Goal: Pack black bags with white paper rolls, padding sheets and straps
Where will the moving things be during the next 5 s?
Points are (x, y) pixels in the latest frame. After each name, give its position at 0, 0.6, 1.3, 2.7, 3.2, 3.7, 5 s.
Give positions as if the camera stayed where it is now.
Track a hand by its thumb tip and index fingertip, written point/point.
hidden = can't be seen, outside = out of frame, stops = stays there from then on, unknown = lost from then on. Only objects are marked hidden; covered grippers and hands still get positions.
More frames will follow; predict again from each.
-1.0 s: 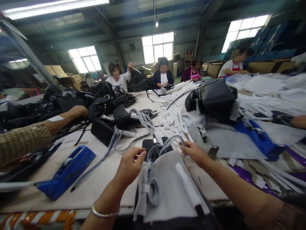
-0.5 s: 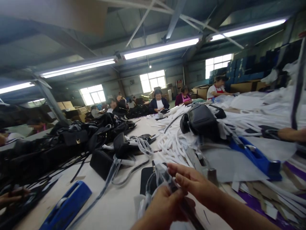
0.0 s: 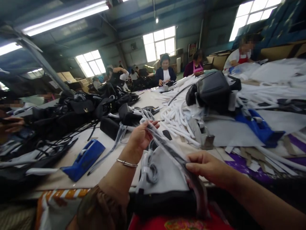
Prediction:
black strap in clear plastic sleeve: (168, 148) (163, 146) (157, 168) (166, 147) (166, 148) (166, 149) (162, 149)
left hand: (149, 120)/(154, 121) (150, 123)/(156, 124) (138, 120)/(139, 120) unknown
right hand: (185, 166)/(186, 173) (176, 168)/(175, 175) (185, 229)/outside (171, 159)/(174, 164) unknown

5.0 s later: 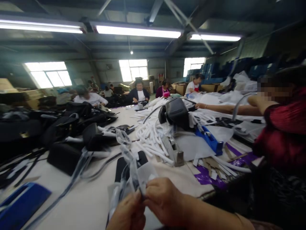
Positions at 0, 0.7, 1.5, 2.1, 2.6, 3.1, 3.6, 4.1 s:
left hand: (141, 191)/(140, 203) (148, 211)/(152, 215) (145, 208)/(152, 207) (143, 197)/(142, 208) (137, 191)/(138, 206) (144, 196)/(143, 208) (137, 179)/(136, 185) (144, 185)/(143, 193)
right hand: (147, 203)/(153, 209) (143, 197)/(150, 203) (147, 193)/(149, 203) (146, 206)/(152, 210) (141, 201)/(151, 205) (141, 182)/(148, 187) (143, 189)/(147, 192) (137, 178)/(145, 179)

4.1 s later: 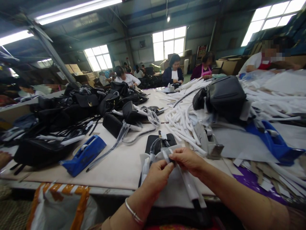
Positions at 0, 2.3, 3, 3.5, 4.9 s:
black strap in clear plastic sleeve: (166, 156) hidden (160, 166) stops
white foam roll: (189, 182) (189, 182) (169, 190) (164, 185) (172, 177)
black bag with white padding sheet: (167, 179) (167, 179) (144, 186) (141, 184) (162, 177)
right hand: (168, 156)/(176, 159) (184, 207)/(175, 204) (168, 190)/(175, 194) (171, 190)/(171, 192) (189, 155)/(187, 155)

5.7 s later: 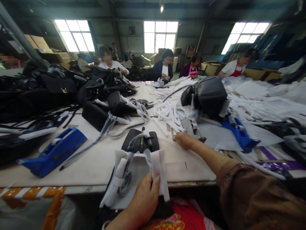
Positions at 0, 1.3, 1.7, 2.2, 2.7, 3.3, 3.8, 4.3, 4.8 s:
black strap in clear plastic sleeve: (149, 160) (148, 158) (148, 158) (148, 158) (141, 164) (140, 167) (143, 163) stops
white foam roll: (156, 169) (156, 167) (156, 168) (156, 168) (149, 169) (149, 173) (152, 172) stops
white and brown paper strip: (174, 133) (183, 142) (190, 139) (186, 158) (166, 167) (164, 168) hidden hidden hidden
black bag with white padding sheet: (139, 176) (138, 172) (139, 171) (141, 172) (143, 173) (141, 173) (137, 177) (131, 178) (129, 179)
left hand: (160, 175)/(163, 175) (160, 172)/(162, 174) (161, 172)/(162, 171) (162, 172)/(163, 174) (156, 173)/(157, 176) (156, 178)/(156, 177) (155, 178)/(156, 176) (153, 181)/(153, 182) (152, 182)/(152, 180)
right hand: (174, 142)/(174, 139) (181, 140)/(180, 142) (182, 142)/(182, 139) (180, 152)/(175, 140) (169, 171)/(165, 177) (167, 171)/(171, 178) (158, 173)/(161, 178) (154, 171)/(159, 176) (148, 176)/(155, 179)

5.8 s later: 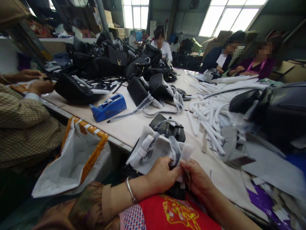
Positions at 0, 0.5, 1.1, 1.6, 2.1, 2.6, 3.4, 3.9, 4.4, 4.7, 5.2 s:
black strap in clear plastic sleeve: (175, 151) (173, 150) (173, 149) (173, 149) (174, 149) (174, 151) (171, 160) (172, 149) stops
white foam roll: (185, 158) (183, 159) (183, 159) (184, 162) (183, 163) (181, 159) stops
left hand: (183, 166)/(182, 168) (183, 165)/(177, 174) (182, 167)/(177, 170) (183, 165)/(177, 173) (177, 163)/(175, 175) (183, 167)/(173, 175) (179, 167)/(175, 173) (179, 165)/(177, 172) (181, 166)/(178, 174) (184, 167)/(180, 173) (184, 166)/(182, 169)
right hand: (179, 162)/(175, 159) (179, 162)/(182, 166) (181, 161)/(180, 167) (183, 164)/(182, 160) (183, 165)/(181, 162) (180, 158)/(178, 156) (170, 163)/(173, 164) (192, 142)/(189, 141) (182, 161)/(180, 162) (183, 163)/(179, 165) (183, 164)/(179, 168)

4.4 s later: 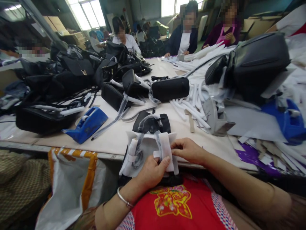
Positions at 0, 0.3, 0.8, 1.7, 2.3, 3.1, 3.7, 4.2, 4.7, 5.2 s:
black strap in clear plastic sleeve: (159, 144) (159, 145) (159, 145) (159, 160) hidden hidden (161, 144) (160, 144) (162, 139) (161, 139)
white foam roll: (166, 151) (167, 151) (166, 151) (167, 166) (167, 163) (167, 158) (167, 154) (168, 152) (170, 149) (170, 149)
white and brown paper strip: (157, 154) (158, 154) (158, 155) hidden hidden hidden (163, 159) (165, 156) (169, 154) (169, 154)
black bag with white padding sheet: (149, 149) (151, 150) (151, 149) (145, 154) (145, 153) (144, 154) (146, 153) (149, 151) (151, 149) (151, 148)
left hand: (169, 158)/(169, 166) (171, 158)/(171, 164) (171, 157)/(172, 159) (166, 160)/(169, 165) (167, 158)/(170, 165) (168, 161)/(170, 163) (168, 163)/(170, 168) (171, 158)/(172, 166) (175, 157)/(174, 162) (175, 157)/(174, 161)
right hand: (170, 153)/(169, 153) (170, 154)/(169, 157) (171, 155)/(170, 159) (159, 162)/(162, 163) (159, 156)/(155, 156) (157, 159)/(159, 161) (174, 161)/(163, 162) (180, 161)/(170, 157) (246, 110)/(239, 114) (233, 124)/(231, 126)

